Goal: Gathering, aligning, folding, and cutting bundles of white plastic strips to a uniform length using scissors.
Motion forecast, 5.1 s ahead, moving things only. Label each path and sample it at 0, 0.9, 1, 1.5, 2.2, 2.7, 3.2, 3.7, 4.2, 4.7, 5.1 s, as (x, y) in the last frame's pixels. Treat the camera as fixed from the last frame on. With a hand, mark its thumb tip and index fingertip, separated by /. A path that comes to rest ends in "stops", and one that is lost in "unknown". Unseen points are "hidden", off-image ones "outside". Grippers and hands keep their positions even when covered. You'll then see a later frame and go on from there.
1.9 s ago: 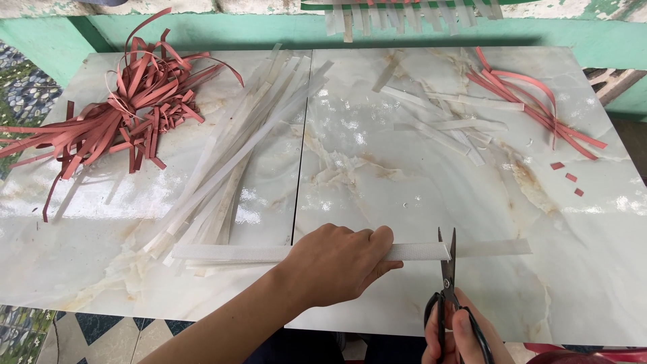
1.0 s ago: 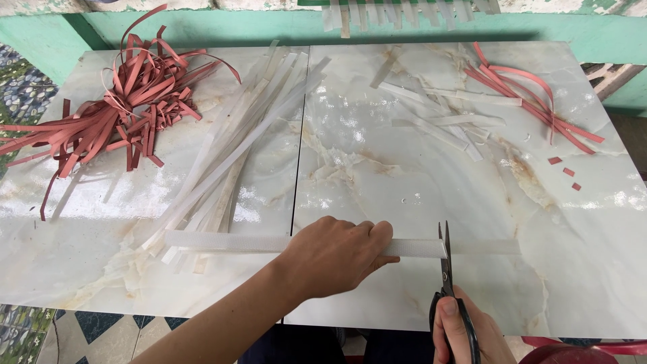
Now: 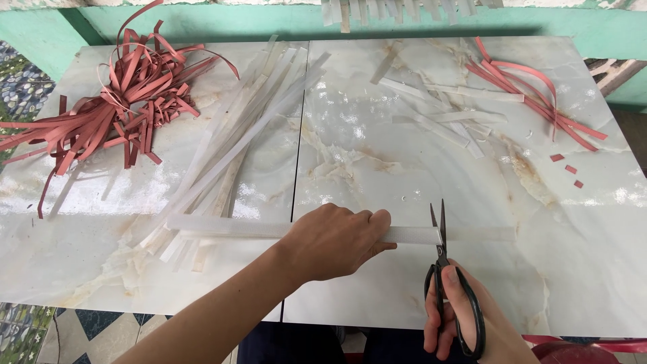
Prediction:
black scissors: (443, 261) (491, 240) (501, 243) (494, 244) (445, 185) (468, 169) (466, 162) (440, 190) (432, 191) stops
bundle of white plastic strips: (303, 232) (320, 253) (325, 257) (320, 262) (277, 272) (282, 266) (239, 111) (311, 152) (365, 200) (394, 233) (393, 231)
short white strip offcut: (481, 235) (441, 208) (441, 208) (441, 208) (436, 202) hidden hidden hidden hidden hidden hidden
left hand: (389, 243)/(364, 231) (409, 267)/(381, 253) (410, 272)/(383, 257) (406, 278)/(381, 264) (372, 252)/(343, 252) (375, 247)/(345, 246) (254, 53)/(272, 76) (325, 120)/(327, 140) (376, 123)/(364, 161) (221, 163)/(217, 160) (207, 175)/(209, 175)
right hand: (446, 262)/(435, 312) (444, 255)/(441, 263) (444, 257)/(442, 268) (440, 262)/(437, 273) (454, 204)/(466, 211) (459, 190)/(465, 187) (466, 194)/(475, 188) (458, 209)/(466, 199) (358, 250)/(363, 281) (390, 243)/(384, 265) (390, 243)/(383, 266)

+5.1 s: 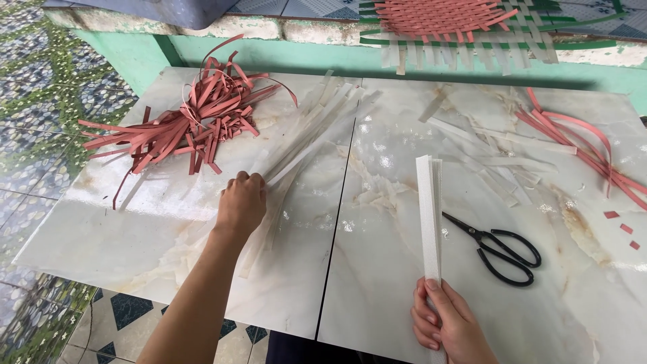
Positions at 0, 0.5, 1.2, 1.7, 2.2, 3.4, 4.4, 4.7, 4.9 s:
bundle of white plastic strips: (433, 268) (433, 270) (436, 269) (437, 268) (442, 269) (440, 266) (495, 242) (491, 241) (488, 232)
long translucent white strip: (286, 167) (288, 158) (357, 179) (412, 208) (428, 223) (432, 221) (508, 196) (501, 195) (497, 186)
left hand: (258, 191)/(259, 190) (265, 169)/(269, 175) (346, 212)/(346, 210) (430, 262)/(417, 263) (442, 278)/(428, 273) (450, 239)/(429, 251) outside/(460, 323) outside/(470, 346) outside/(465, 348)
right hand: (428, 279)/(420, 302) (428, 279)/(421, 301) (431, 279)/(423, 301) (432, 279)/(422, 300) (449, 275)/(405, 283) (436, 277)/(425, 294) (477, 246)/(472, 267) (473, 246)/(470, 268) (468, 245)/(466, 266)

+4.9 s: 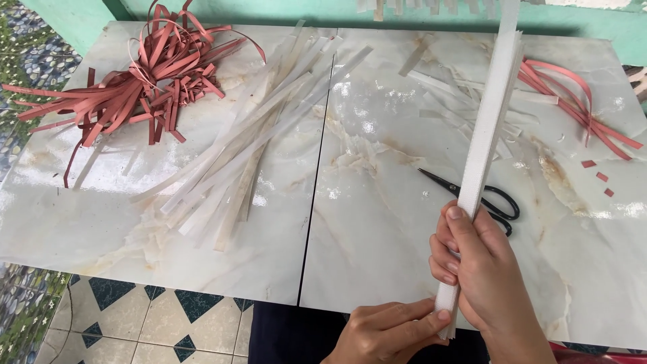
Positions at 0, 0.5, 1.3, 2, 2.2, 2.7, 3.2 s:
bundle of white plastic strips: (472, 192) (442, 217) (447, 212) (441, 218) (436, 219) stops
long translucent white strip: (483, 142) (444, 166) (451, 161) (444, 167) (439, 168) (436, 160) (439, 166)
left hand: (446, 337)/(446, 313) (452, 348)/(441, 315) (446, 359)/(443, 316) (441, 343)/(447, 333) (442, 347)/(446, 336) stops
right hand: (451, 207)/(448, 229) (426, 228)/(422, 245) (429, 230)/(425, 248) (424, 231)/(421, 248) (420, 232)/(417, 248) (415, 235)/(408, 246) (419, 231)/(412, 250)

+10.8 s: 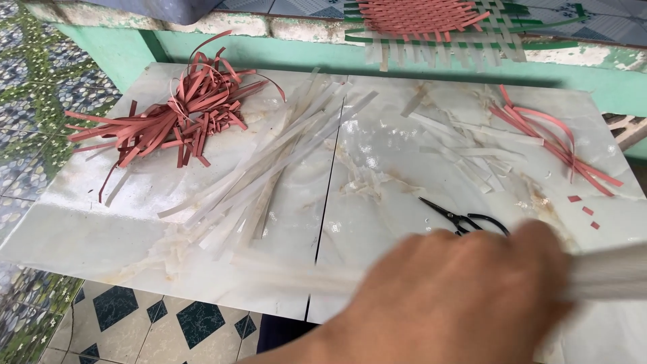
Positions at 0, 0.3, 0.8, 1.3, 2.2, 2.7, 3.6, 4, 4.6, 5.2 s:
black scissors: (456, 218) (456, 218) (456, 218) (456, 218) (456, 218) (455, 219) (465, 320) (458, 296) (454, 298) (451, 294)
bundle of white plastic strips: (455, 278) (353, 270) (352, 271) (336, 269) (335, 293) (338, 286) (338, 273) (331, 279) (329, 279) (316, 265)
longer white strip offcut: hidden hidden hidden hidden (522, 232) (513, 220) (511, 212) (534, 241) (530, 247) (523, 258)
left hand: (554, 295)/(513, 287) (417, 261)/(420, 279) (411, 264)/(410, 288) (408, 259)/(403, 280) (412, 285)/(386, 280) (412, 276)/(389, 264) (400, 267)/(380, 253) (408, 279)/(386, 270) (399, 275)/(383, 269) (388, 264)/(385, 266)

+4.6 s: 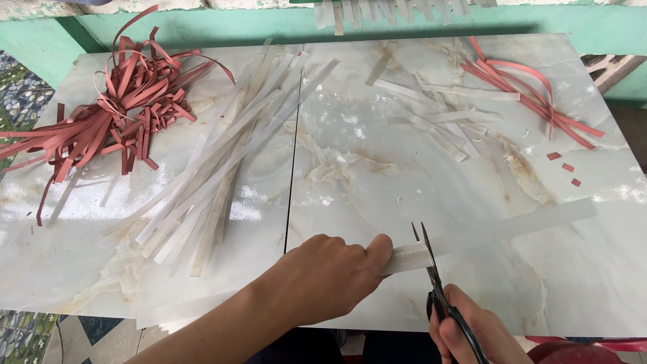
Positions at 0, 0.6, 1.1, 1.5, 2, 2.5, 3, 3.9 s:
black scissors: (437, 286) (433, 283) (427, 274) (420, 260) (431, 241) (458, 244) (457, 214) (440, 193)
bundle of white plastic strips: (298, 285) (283, 271) (284, 269) (282, 256) (284, 251) (267, 263) (262, 268) (327, 175)
longer white strip offcut: (514, 226) (507, 238) (500, 234) (486, 219) (432, 174) stops
left hand: (375, 270)/(356, 267) (363, 258)/(360, 261) (359, 252)/(360, 254) (350, 241)/(356, 243) (355, 239)/(360, 240) (346, 244)/(334, 239) (343, 245)/(330, 241) (377, 136)/(366, 138)
right hand: (447, 315)/(442, 337) (432, 293)/(431, 339) (425, 274)/(422, 319) (417, 262)/(417, 304) (424, 243)/(427, 291) (454, 270)/(479, 282) (465, 232)/(477, 240) (457, 218)/(429, 201)

